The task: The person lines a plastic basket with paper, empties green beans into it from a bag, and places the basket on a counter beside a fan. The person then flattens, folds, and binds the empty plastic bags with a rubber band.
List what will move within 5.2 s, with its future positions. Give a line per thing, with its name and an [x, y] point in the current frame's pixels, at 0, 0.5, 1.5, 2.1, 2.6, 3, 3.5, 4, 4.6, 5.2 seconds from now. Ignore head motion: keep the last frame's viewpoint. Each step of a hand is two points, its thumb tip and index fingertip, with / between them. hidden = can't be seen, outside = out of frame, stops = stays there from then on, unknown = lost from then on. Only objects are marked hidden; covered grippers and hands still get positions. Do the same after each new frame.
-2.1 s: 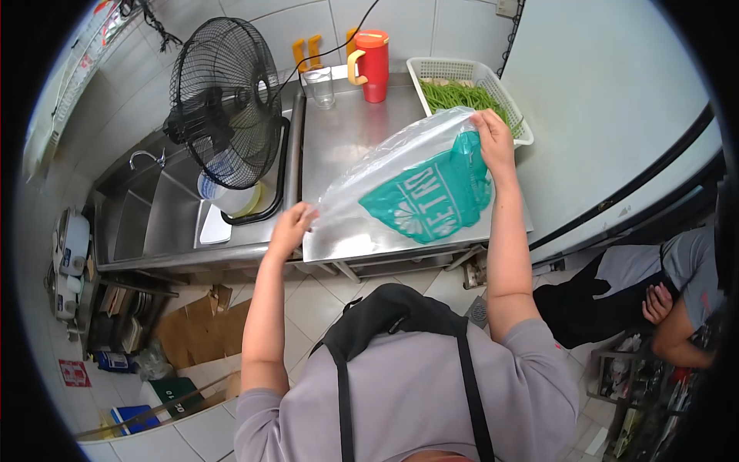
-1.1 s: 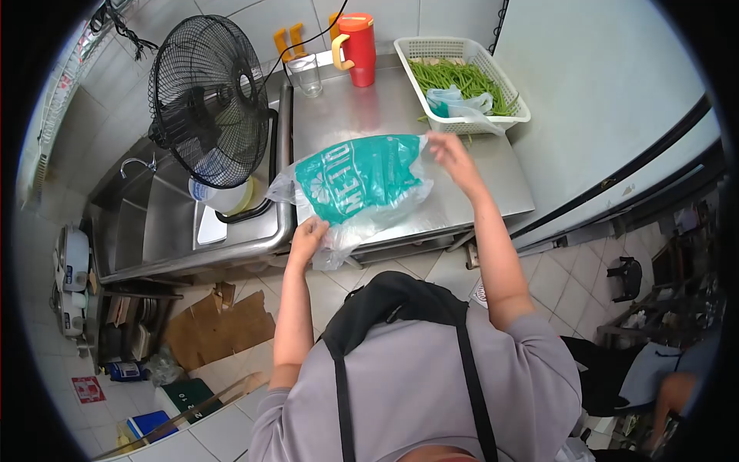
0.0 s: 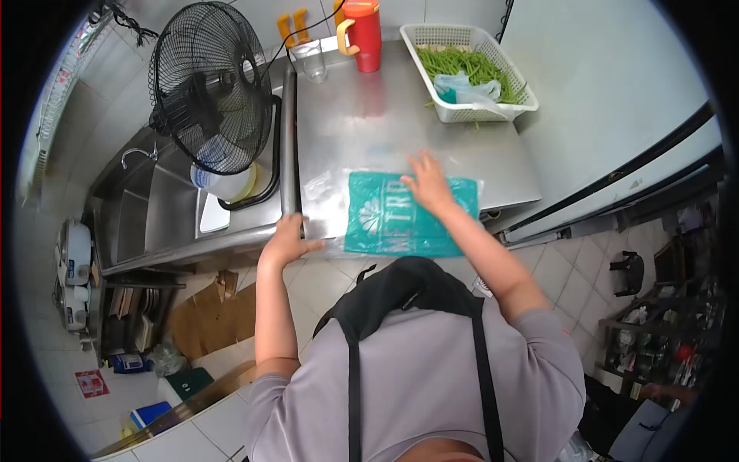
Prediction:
clear plastic bag with teal print: [398, 214] [395, 201] [381, 186] [378, 188] [385, 191] [380, 180] [376, 186] [393, 187] [386, 213] [366, 194]
left hand: [312, 239]/[306, 224] [348, 198]/[341, 175] [360, 228]/[356, 207] [311, 241]/[308, 224] [406, 214]/[414, 194] [301, 185]/[335, 179] [311, 218]/[299, 217] [399, 198]/[387, 170] [406, 249]/[405, 234] [363, 218]/[358, 211]
right hand: [404, 176]/[410, 156] [440, 149]/[444, 129] [450, 220]/[440, 187] [455, 220]/[445, 189] [456, 178]/[450, 171] [440, 142]/[443, 138] [441, 148]/[443, 143] [459, 164]/[463, 154] [372, 188]/[363, 171] [388, 206]/[384, 193]

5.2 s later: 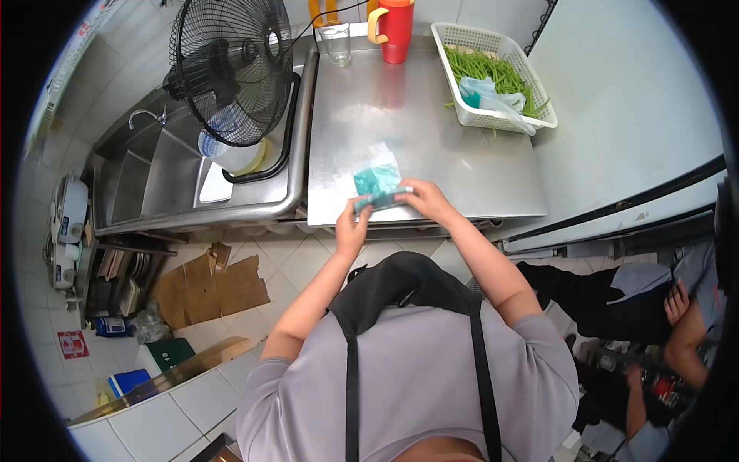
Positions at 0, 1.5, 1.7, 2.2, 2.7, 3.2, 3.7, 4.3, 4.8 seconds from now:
clear plastic bag with teal print: [376, 185] [382, 161] [366, 163] [266, 264] [199, 349] [221, 438] [301, 426] [355, 436] [363, 450]
clear plastic bag with teal print: [490, 96] [354, 143] [337, 145] [279, 223] [188, 295] [196, 363] [272, 405] [324, 445] [343, 451]
left hand: [370, 208]/[366, 200] [368, 151]/[364, 142] [357, 148]/[347, 142] [279, 259]/[269, 240] [207, 357]/[202, 351] [230, 440]/[227, 441] [299, 425]/[293, 426] [350, 442]/[347, 443] [351, 447]/[351, 453]
right hand: [398, 200]/[396, 186] [390, 161]/[383, 150] [383, 173]/[384, 152] [275, 229]/[263, 213] [182, 301]/[171, 278] [192, 354]/[190, 360] [276, 399]/[272, 405] [327, 439]/[320, 449] [337, 449]/[326, 449]

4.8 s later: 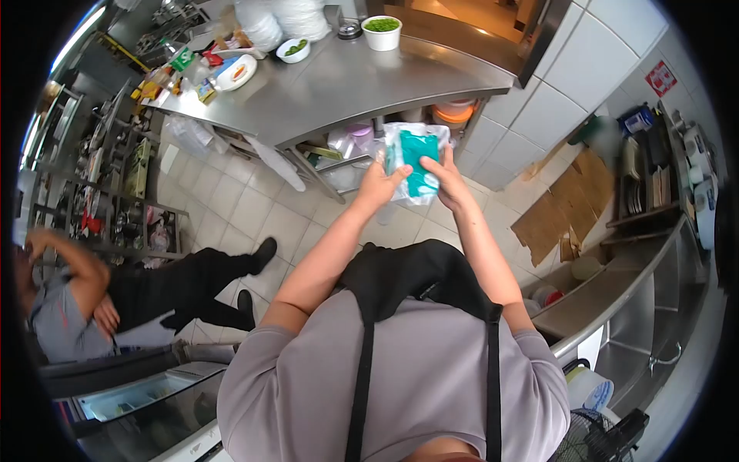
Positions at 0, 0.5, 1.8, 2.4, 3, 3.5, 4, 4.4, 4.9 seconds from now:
clear plastic bag with teal print: [395, 162] [398, 207] [356, 152] [357, 258] [362, 242] [375, 275] [360, 265] stops
clear plastic bag with teal print: [420, 161] [415, 188] [344, 124] [340, 249] [350, 235] [370, 267] [355, 257] [355, 259] [352, 263]
left hand: [413, 168]/[406, 151] [408, 196]/[408, 184] [331, 152]/[327, 151] [356, 256]/[355, 254] [359, 244]/[359, 243] [376, 272]/[374, 272] [362, 263]/[360, 262] [361, 264]/[360, 264] [357, 270]/[350, 272]
right hand: [425, 156]/[432, 141] [417, 184]/[418, 168] [341, 137]/[335, 132] [340, 253]/[336, 255] [318, 182]/[318, 180] [315, 94]/[316, 88] [321, 92]/[321, 83] [321, 90]/[321, 78] [344, 91]/[345, 75]

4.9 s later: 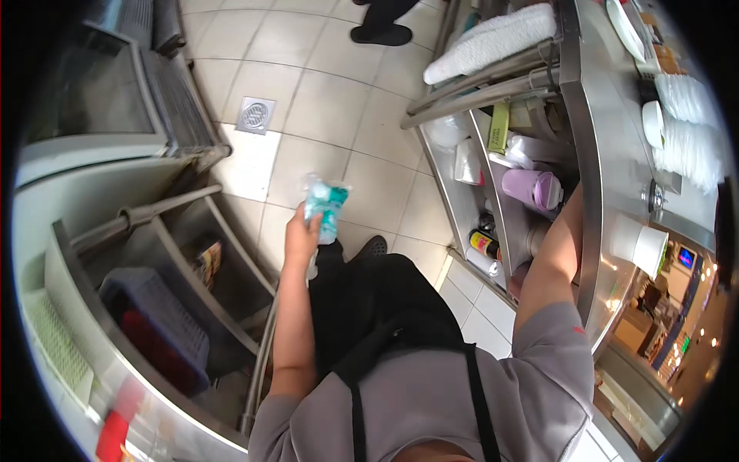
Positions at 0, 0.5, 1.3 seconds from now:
clear plastic bag with teal print: [320, 219] [309, 270] [285, 451]
clear plastic bag with teal print: [329, 201] [397, 303] [242, 452]
left hand: [318, 215]/[312, 201] [362, 299]/[357, 277] [279, 458]/[263, 444]
right hand: [582, 164]/[598, 166] [402, 326]/[337, 257] [549, 455]/outside

